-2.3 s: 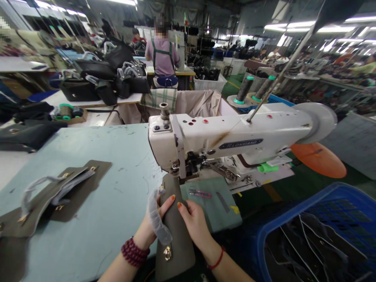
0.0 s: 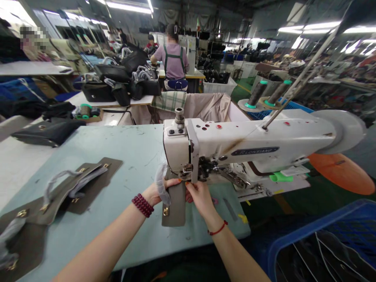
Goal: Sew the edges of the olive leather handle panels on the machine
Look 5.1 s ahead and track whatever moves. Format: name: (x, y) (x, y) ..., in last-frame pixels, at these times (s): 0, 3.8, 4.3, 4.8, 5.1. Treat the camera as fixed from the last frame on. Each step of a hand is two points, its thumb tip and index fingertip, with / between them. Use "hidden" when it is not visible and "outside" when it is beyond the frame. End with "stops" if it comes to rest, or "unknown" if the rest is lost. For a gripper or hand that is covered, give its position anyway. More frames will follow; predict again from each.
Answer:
olive leather panel with wrapped handle: (174, 193) (166, 179) (174, 190) stops
left hand: (181, 179)/(184, 179) (176, 178)/(186, 163) (178, 178)/(181, 172) (180, 182)/(181, 180) (180, 180)/(182, 178)

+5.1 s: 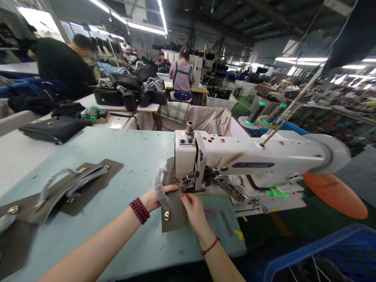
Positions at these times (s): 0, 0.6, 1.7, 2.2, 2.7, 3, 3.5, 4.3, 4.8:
olive leather panel with wrapped handle: (173, 194) (173, 191) (176, 196) (175, 193) (174, 190) (173, 190) (170, 187) (169, 190) (166, 186)
left hand: (179, 187)/(181, 186) (179, 185)/(181, 182) (183, 191)/(181, 188) (183, 187)/(182, 184) (181, 188)/(183, 180) (180, 188)/(182, 176) (165, 191)/(170, 190) (179, 208)/(175, 226) (179, 197)/(179, 212)
right hand: (181, 194)/(179, 202) (182, 192)/(179, 200) (189, 190)/(190, 200) (189, 189)/(188, 197) (186, 195)/(184, 203) (185, 198)/(186, 208) (184, 202)/(183, 213) (185, 206)/(183, 217) (184, 197)/(180, 208)

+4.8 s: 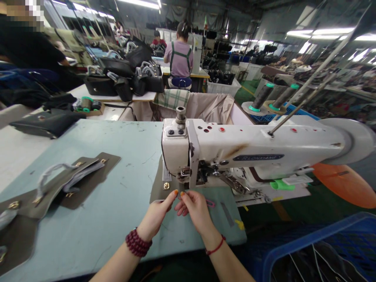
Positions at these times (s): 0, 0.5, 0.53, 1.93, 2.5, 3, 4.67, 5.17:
olive leather panel with wrapped handle: (163, 180) (161, 175) (161, 175) (156, 183) (150, 189) (148, 195) (150, 185) (153, 186)
left hand: (177, 191)/(177, 206) (175, 183)/(166, 199) (175, 182)/(166, 198) (149, 204)/(150, 193) (164, 197)/(173, 179) (172, 195)/(173, 178) unknown
right hand: (181, 191)/(178, 202) (182, 188)/(178, 197) (182, 189)/(178, 198) (177, 183)/(175, 196) (178, 185)/(179, 198) (183, 193)/(181, 201) (181, 180)/(175, 190) (180, 181)/(174, 190)

